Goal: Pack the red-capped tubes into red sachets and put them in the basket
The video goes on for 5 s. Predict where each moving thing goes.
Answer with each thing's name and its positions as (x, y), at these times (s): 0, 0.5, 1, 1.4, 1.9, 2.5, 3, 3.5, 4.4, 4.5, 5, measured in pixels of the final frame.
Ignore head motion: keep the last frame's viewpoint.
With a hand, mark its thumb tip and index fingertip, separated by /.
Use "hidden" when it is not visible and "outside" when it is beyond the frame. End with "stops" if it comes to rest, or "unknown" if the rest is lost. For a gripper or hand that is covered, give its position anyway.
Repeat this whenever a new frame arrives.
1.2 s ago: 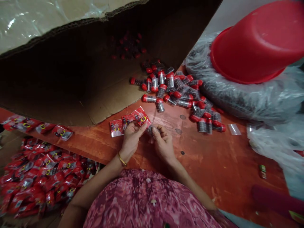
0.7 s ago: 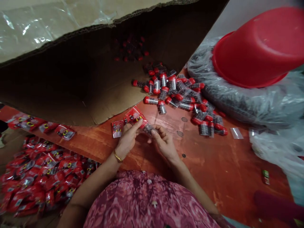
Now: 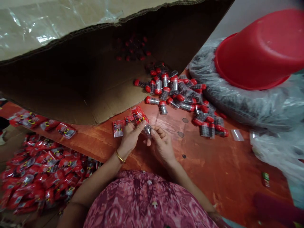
red sachet: (141, 117) (139, 120) (67, 139) hidden hidden hidden hidden hidden hidden hidden hidden
red-capped tube: (163, 108) (163, 108) (161, 106) (161, 123) (163, 122) (163, 122) (163, 124) (160, 142) (150, 131) stops
red sachet: hidden hidden (135, 125) (135, 125) (136, 123) (146, 125) (143, 125) (145, 126) (139, 121) (140, 120) (141, 117)
left hand: (146, 121)/(147, 126) (147, 124)/(148, 129) (76, 144)/(75, 145) (114, 136)/(114, 130) (135, 124)/(137, 120) (145, 126)/(146, 129) (142, 122)/(139, 124) (143, 123)/(140, 125) (149, 125)/(147, 128) (149, 124)/(147, 126) (152, 124)/(151, 130)
right hand: (151, 130)/(148, 130) (146, 133)/(147, 129) (159, 114)/(160, 106) (156, 131)/(158, 125) (149, 132)/(148, 128) (151, 124)/(149, 132) (156, 126)/(165, 120) (164, 142)/(160, 143) (152, 133)/(152, 132) (153, 133)/(154, 133) (153, 133)/(154, 135)

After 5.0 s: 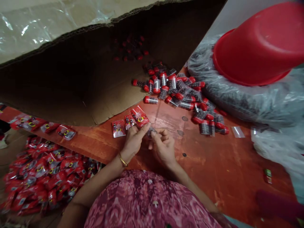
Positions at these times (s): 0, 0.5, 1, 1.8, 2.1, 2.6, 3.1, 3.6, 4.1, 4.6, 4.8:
red-capped tube: (149, 129) (151, 128) (150, 132) (151, 129) (151, 132) (150, 136) (150, 135) (148, 130) (152, 132) stops
red sachet: (140, 117) (142, 119) (138, 121) (142, 120) (147, 122) (149, 124) (152, 125) (151, 123) (158, 123) (157, 129) (159, 127)
left hand: (151, 123)/(151, 129) (149, 126)/(152, 130) (151, 126)/(153, 126) (153, 126)/(157, 127) (155, 130)/(156, 130) (152, 136)/(152, 133) (151, 134)/(150, 135) (148, 130)/(148, 132) (155, 138)/(155, 135) (155, 139)/(155, 136) (156, 139)/(155, 133)
right hand: (152, 133)/(154, 134) (152, 131)/(156, 133) (149, 135)/(151, 135) (152, 132)/(153, 133) (160, 131)/(158, 128) (157, 132)/(154, 132) (158, 133)/(156, 136) (158, 130)/(155, 135) (156, 129)/(153, 129) (150, 136)/(150, 135) (152, 132)/(152, 132)

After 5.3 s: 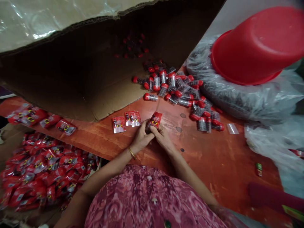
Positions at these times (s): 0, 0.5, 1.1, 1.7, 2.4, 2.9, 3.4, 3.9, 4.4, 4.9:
red-capped tube: (151, 127) (155, 125) (162, 122) (157, 128) (150, 129) hidden hidden hidden hidden hidden
red sachet: (155, 121) (158, 118) (163, 115) (158, 121) (155, 126) (155, 132) (128, 133) hidden hidden hidden
red-capped tube: hidden hidden hidden hidden hidden hidden hidden (165, 115) (166, 116) (172, 119)
left hand: (155, 133)/(153, 123) (158, 131)/(157, 126) (166, 129)/(165, 126) (160, 133)/(158, 131) (151, 137)/(151, 128) (155, 135)/(157, 131) (129, 138)/(128, 132) unknown
right hand: (150, 126)/(150, 130) (162, 126)/(157, 134) (169, 124)/(165, 124) (164, 131)/(160, 136) (152, 133)/(149, 132) (154, 133)/(152, 132) (177, 121)/(181, 116) (164, 122)/(165, 113) (163, 121)/(166, 113) (155, 124)/(151, 120)

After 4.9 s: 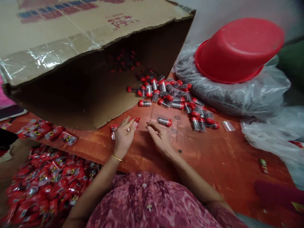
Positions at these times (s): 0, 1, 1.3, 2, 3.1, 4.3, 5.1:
red-capped tube: (164, 122) (164, 122) (164, 121) (160, 132) (143, 131) (149, 126) (148, 129)
red sachet: (135, 123) (141, 129) (140, 127) (140, 127) (135, 124) (143, 119) (143, 122)
left hand: (134, 123)/(135, 119) (143, 125)/(140, 130) (140, 122)/(138, 127) (141, 124)/(139, 128) (142, 125)/(143, 132) (146, 126)/(150, 131) (146, 125)/(149, 132)
right hand: (148, 127)/(145, 124) (150, 127)/(148, 133) (163, 125)/(160, 120) (160, 134)/(163, 136) (146, 134)/(146, 135) (150, 129)/(152, 130) (149, 133)/(149, 132)

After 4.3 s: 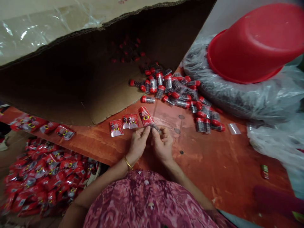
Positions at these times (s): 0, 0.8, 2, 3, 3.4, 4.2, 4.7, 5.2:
red sachet: hidden hidden (133, 121) (135, 129) (136, 127) (141, 125) (145, 129) (140, 126)
right hand: (153, 129)/(154, 130) (152, 134)/(152, 132) (158, 103)/(159, 101) (150, 135)/(149, 130) (148, 134)/(146, 131) (146, 128)/(143, 127) (149, 128)/(150, 136) (154, 123)/(155, 121)

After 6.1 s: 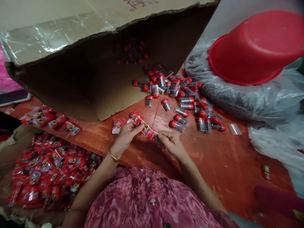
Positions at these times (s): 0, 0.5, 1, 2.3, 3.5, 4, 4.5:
red-capped tube: (156, 138) (147, 129) (146, 127) hidden hidden hidden hidden
red sachet: (146, 130) (142, 119) (140, 116) (66, 141) hidden hidden hidden
red-capped tube: (177, 126) (177, 126) (177, 126) (174, 124) (168, 123) stops
red-capped tube: (181, 119) (181, 119) (181, 119) (179, 118) (168, 115) stops
red sachet: hidden hidden hidden (139, 123) (137, 124) (134, 124) (133, 120)
left hand: (147, 125)/(146, 125) (148, 124)/(145, 122) (147, 120)/(147, 122) (78, 145)/(74, 152) (131, 132)/(134, 124) (132, 129)/(130, 122) (130, 117)/(132, 124)
right hand: (156, 135)/(154, 142) (151, 129)/(146, 130) (149, 125)/(145, 129) (172, 120)/(176, 114) (139, 124)/(138, 121) (137, 121)/(135, 121) (135, 122)/(135, 115)

